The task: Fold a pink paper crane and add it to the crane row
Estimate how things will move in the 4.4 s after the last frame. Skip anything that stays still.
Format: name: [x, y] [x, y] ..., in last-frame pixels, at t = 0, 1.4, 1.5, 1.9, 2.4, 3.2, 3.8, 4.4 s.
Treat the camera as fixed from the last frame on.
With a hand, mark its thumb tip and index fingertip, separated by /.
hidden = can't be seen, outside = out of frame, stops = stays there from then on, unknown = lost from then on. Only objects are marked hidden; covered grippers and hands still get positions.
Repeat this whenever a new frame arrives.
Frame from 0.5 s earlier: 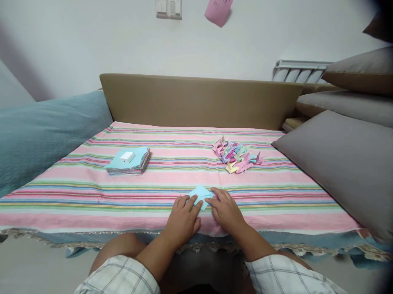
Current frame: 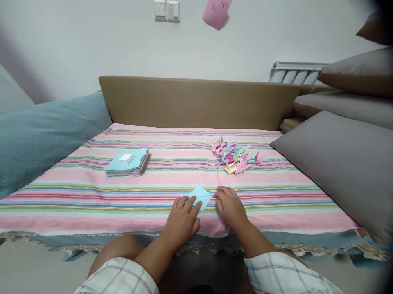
left hand: [196, 218]/[203, 203] [188, 220]/[186, 204] [185, 217]/[182, 204] [186, 207]/[187, 196] [189, 203]/[191, 203] [191, 204]/[193, 203] [191, 204]/[186, 184] [195, 197]/[190, 183]
right hand: [219, 199]/[211, 196] [201, 221]/[197, 201] [202, 221]/[196, 201] [202, 221]/[196, 201] [202, 219]/[196, 200] [205, 212]/[195, 201] [203, 200]/[200, 195] [202, 195]/[196, 199]

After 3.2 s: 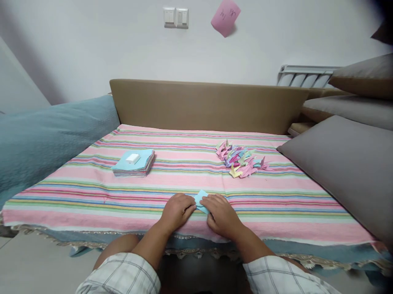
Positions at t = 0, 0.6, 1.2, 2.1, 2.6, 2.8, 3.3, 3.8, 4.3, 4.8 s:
left hand: [195, 206]/[197, 205] [196, 206]/[191, 186] [199, 199]/[195, 184] [186, 190]/[187, 184] [184, 202]/[190, 196] [186, 202]/[192, 195] [190, 202]/[194, 197] [198, 206]/[201, 196] [201, 220]/[198, 205] [200, 210]/[200, 203]
right hand: [209, 215]/[199, 203] [208, 203]/[204, 197] [207, 198]/[201, 201] [209, 197]/[208, 196] [208, 200]/[204, 198] [206, 202]/[202, 198] [204, 204]/[201, 198] stops

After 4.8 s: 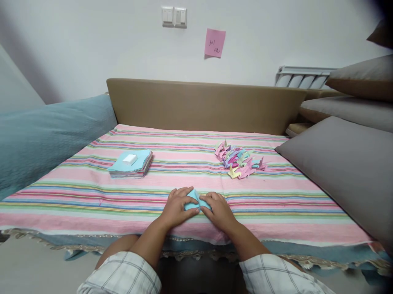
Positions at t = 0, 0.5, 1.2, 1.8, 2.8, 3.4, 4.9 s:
light blue folded origami paper: [195, 201] [196, 200] [199, 199] [203, 199] [206, 200] [203, 202] [204, 202]
right hand: [202, 207]/[199, 197] [201, 209]/[198, 198] [201, 209]/[201, 202] [203, 207]/[202, 200] [210, 210]/[205, 203] [208, 208]/[207, 208] [212, 208]/[212, 211]

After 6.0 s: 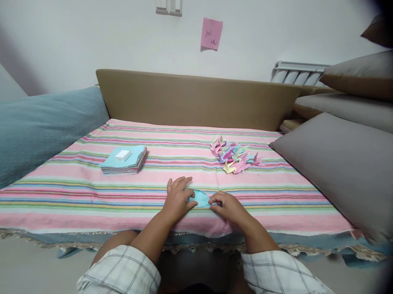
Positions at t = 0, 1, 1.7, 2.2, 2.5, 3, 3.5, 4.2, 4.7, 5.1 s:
left hand: [195, 204]/[194, 199] [195, 203]/[192, 199] [194, 202]/[192, 200] [194, 204]/[192, 200] [194, 204]/[192, 199] [194, 203]/[192, 199] [185, 196]/[186, 196] [185, 196]/[183, 196] [185, 196]/[182, 194] [181, 192]/[178, 191]
right hand: [212, 206]/[209, 205] [209, 205]/[208, 206] [208, 205]/[212, 208] [208, 205]/[212, 203] [210, 206]/[213, 203] [202, 208]/[197, 208] [195, 212]/[190, 203] [189, 215]/[187, 203] stops

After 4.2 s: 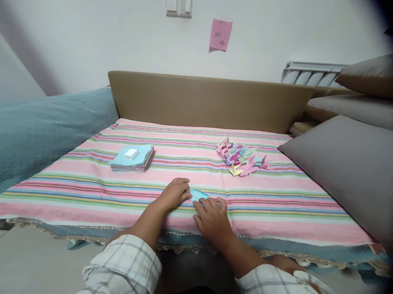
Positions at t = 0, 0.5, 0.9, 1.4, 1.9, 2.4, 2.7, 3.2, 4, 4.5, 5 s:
left hand: [191, 196]/[189, 196] [191, 196]/[187, 193] [186, 192]/[184, 191] [187, 193]/[187, 192] [187, 194]/[185, 193] [182, 189]/[185, 186] [183, 206]/[191, 204] [192, 211]/[203, 206] [193, 212]/[203, 207] [197, 214]/[209, 207] [195, 214]/[208, 206]
right hand: [194, 215]/[193, 203] [193, 217]/[193, 202] [193, 217]/[193, 203] [193, 216]/[193, 203] [193, 217]/[191, 201] [192, 217]/[191, 202] [192, 217]/[191, 202] [199, 221]/[200, 208] [211, 204]/[215, 211] stops

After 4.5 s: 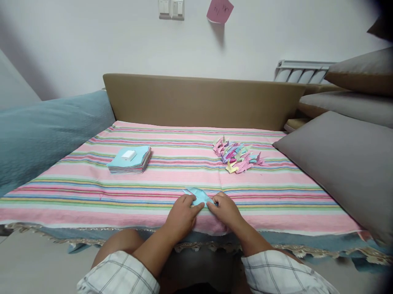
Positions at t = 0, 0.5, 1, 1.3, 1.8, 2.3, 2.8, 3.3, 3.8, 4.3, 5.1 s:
left hand: [195, 212]/[206, 205] [193, 212]/[205, 203] [193, 211]/[202, 201] [194, 211]/[205, 205] [201, 213]/[202, 202] [197, 206]/[200, 205] [190, 210]/[201, 202] [197, 213]/[198, 208] [190, 200]/[194, 202] [195, 201]/[192, 205] [193, 204]/[192, 201]
right hand: [209, 203]/[214, 208] [208, 201]/[214, 208] [206, 202]/[211, 208] [206, 204]/[211, 207] [212, 197]/[206, 196] [210, 201]/[206, 198] [205, 207]/[203, 206] [203, 207]/[201, 207] [203, 199]/[203, 201] [203, 196]/[201, 198] [201, 198]/[198, 198]

